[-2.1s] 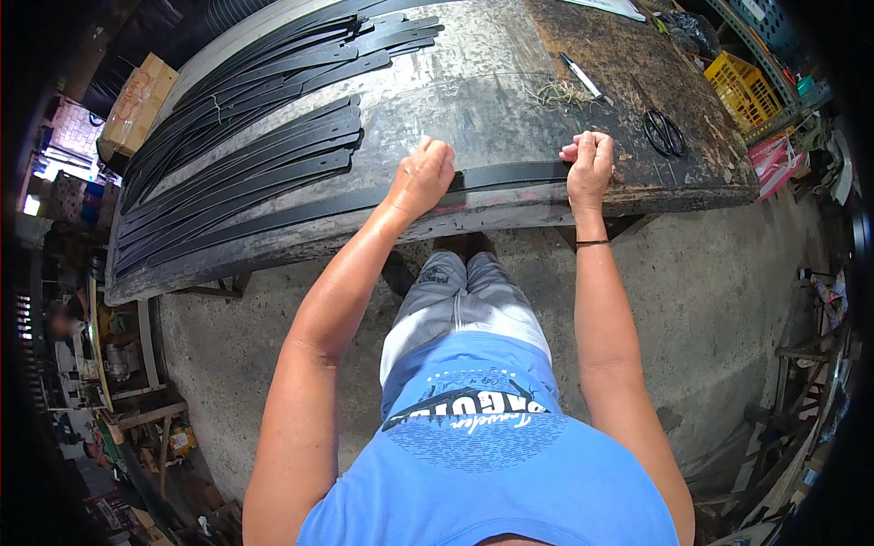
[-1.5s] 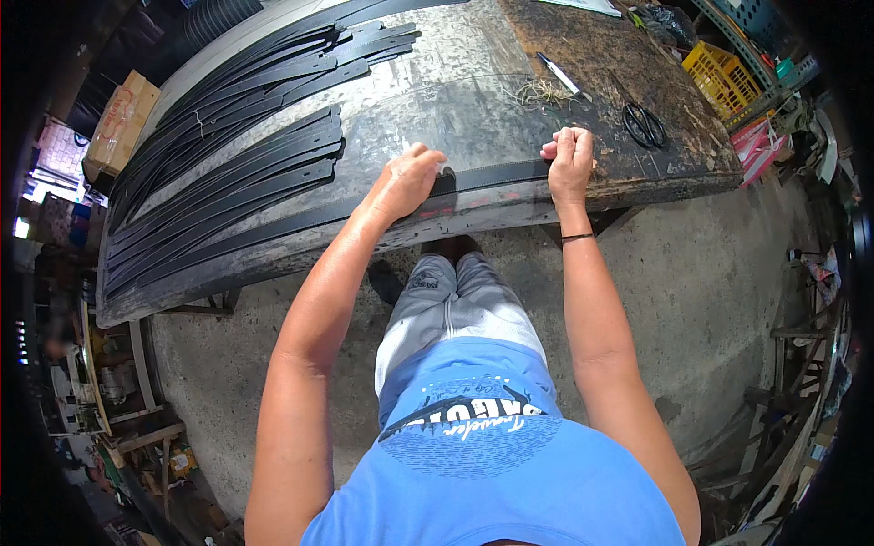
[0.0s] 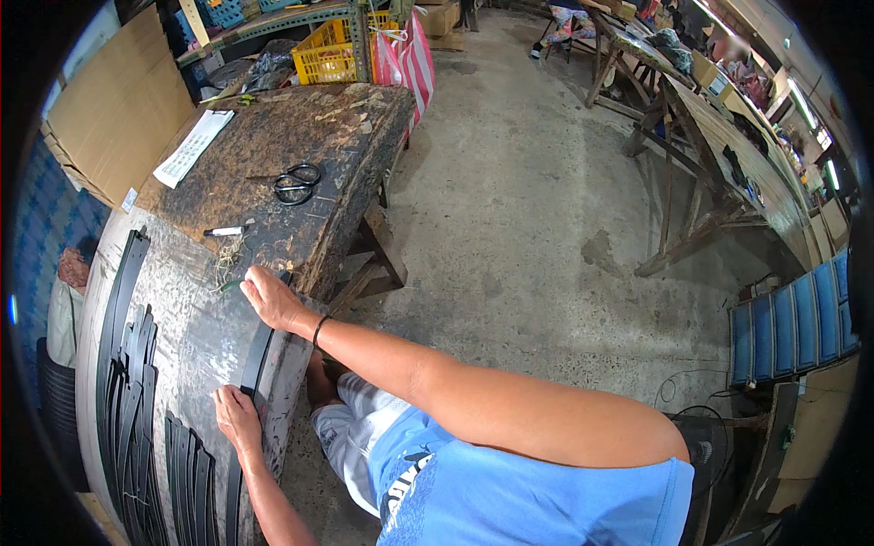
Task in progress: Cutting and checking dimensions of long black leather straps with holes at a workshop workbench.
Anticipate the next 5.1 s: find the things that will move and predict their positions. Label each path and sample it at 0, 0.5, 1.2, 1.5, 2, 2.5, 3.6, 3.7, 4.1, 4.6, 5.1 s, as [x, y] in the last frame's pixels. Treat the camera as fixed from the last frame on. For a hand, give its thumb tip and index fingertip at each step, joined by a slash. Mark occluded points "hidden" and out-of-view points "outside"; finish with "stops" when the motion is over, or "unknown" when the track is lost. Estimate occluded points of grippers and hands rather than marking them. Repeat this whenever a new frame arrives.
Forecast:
large black scissors: [288, 182] [288, 182] [288, 182] [288, 182] [288, 182] [288, 182] [299, 175] [299, 175] [300, 207] [307, 401] [306, 396]
thin green incense coil piece: [231, 285] [250, 256] [426, 147] [410, 162] [391, 164] [392, 165] hidden hidden hidden hidden hidden
left hand: [235, 392]/[233, 393] [237, 400]/[232, 397] [259, 419]/[245, 412] [257, 422]/[244, 416] [259, 421]/[246, 416] [260, 421]/[247, 415] [263, 410]/[252, 409] [264, 409]/[254, 409] [267, 396]/[245, 382] [263, 392]/[251, 395] [263, 392]/[249, 389]
right hand: [242, 282]/[253, 284] [263, 254]/[265, 263] [436, 152]/[437, 154] [412, 167]/[418, 167] [385, 171]/[393, 172] [387, 170]/[393, 171] [308, 164]/[302, 153] [311, 168]/[305, 152] [305, 195]/[298, 196] [300, 385]/[308, 404] [300, 375]/[306, 402]

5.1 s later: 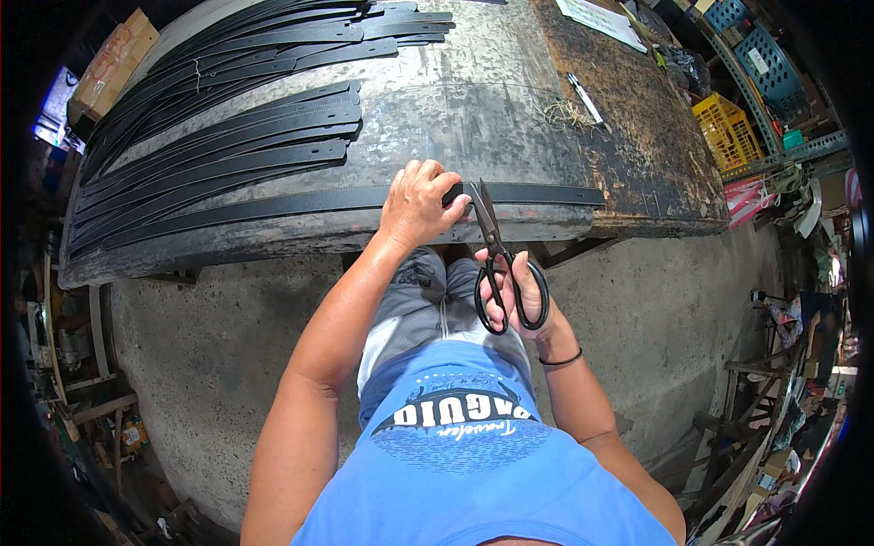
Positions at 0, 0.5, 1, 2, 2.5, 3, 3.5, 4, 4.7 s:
large black scissors: [500, 259] [498, 256] [499, 260] [493, 250] [700, 186] [630, 124] stops
thin green incense coil piece: hidden hidden hidden hidden hidden hidden [669, 235] [652, 271] [628, 314]
left hand: [462, 200]/[456, 181] [463, 202]/[459, 183] [464, 202]/[456, 183] [465, 203]/[462, 184] [459, 206]/[458, 184] [447, 206]/[449, 182] [440, 196]/[442, 178] [446, 195]/[445, 180] [568, 165]/[586, 122]
right hand: [529, 250]/[480, 255] [529, 245]/[479, 250] [533, 255]/[481, 254] [497, 266]/[480, 234] [684, 177]/[696, 171] [627, 134]/[629, 133] [677, 245]/[674, 248] [668, 228]/[670, 235] [622, 325]/[620, 325]

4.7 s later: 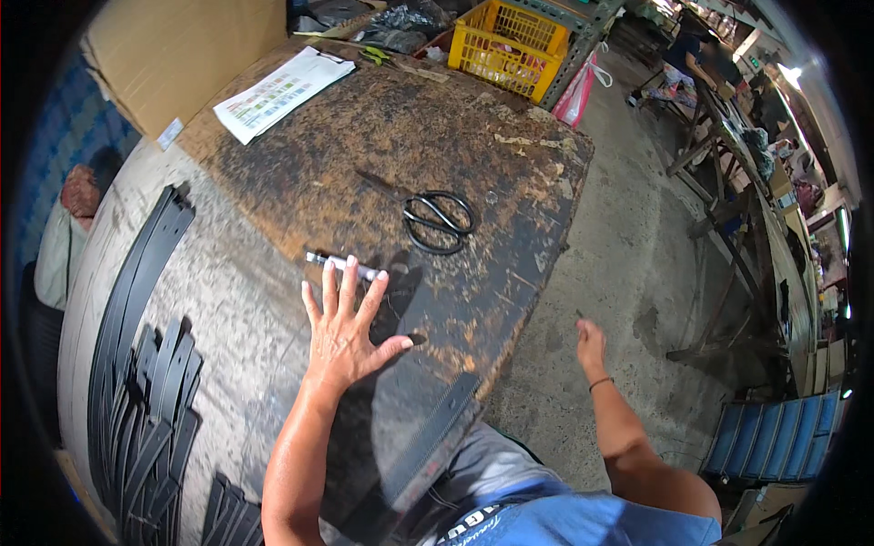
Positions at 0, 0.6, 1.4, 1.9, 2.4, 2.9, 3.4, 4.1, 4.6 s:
thin green incense coil piece: [579, 314] [580, 346] [579, 381] [565, 375] [561, 359] hidden hidden hidden hidden
left hand: [409, 346]/[378, 279] [409, 354]/[385, 290] [407, 354]/[374, 280] [303, 305]/[298, 283] [264, 462]/[262, 461] [366, 462]/[340, 448] [355, 459]/[350, 455] [353, 471]/[351, 473] [363, 455]/[356, 452]
right hand: [582, 326]/[581, 325] [552, 383]/[555, 380] [578, 384]/[576, 384] [566, 378]/[568, 378] [565, 362]/[564, 362] [578, 374]/[575, 374] [591, 369]/[587, 365] [615, 340]/[609, 341] [624, 310]/[617, 307]

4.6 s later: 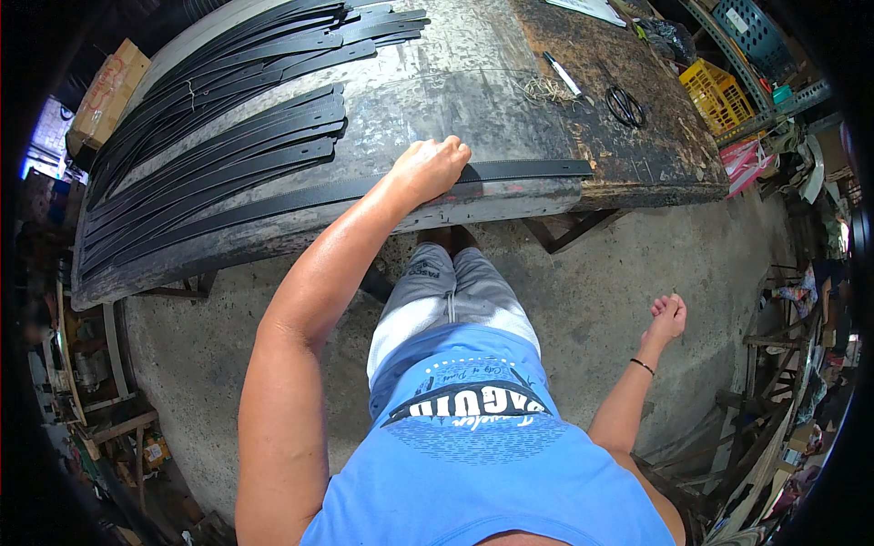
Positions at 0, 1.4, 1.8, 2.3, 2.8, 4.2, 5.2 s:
thin green incense coil piece: hidden [687, 252] [485, 122] [465, 148] [460, 156] [459, 157] [564, 132]
left hand: [455, 165]/[453, 159] [436, 170]/[447, 160] [440, 165]/[439, 162] [440, 162]/[440, 159] [441, 160]/[440, 158] [440, 162]/[440, 158] [515, 81]/[504, 78]
right hand: [676, 295]/[672, 294] [683, 265]/[686, 259] [501, 128]/[501, 137] [478, 150]/[485, 152] [473, 157]/[480, 158] [472, 157]/[480, 157] [586, 134]/[576, 138]

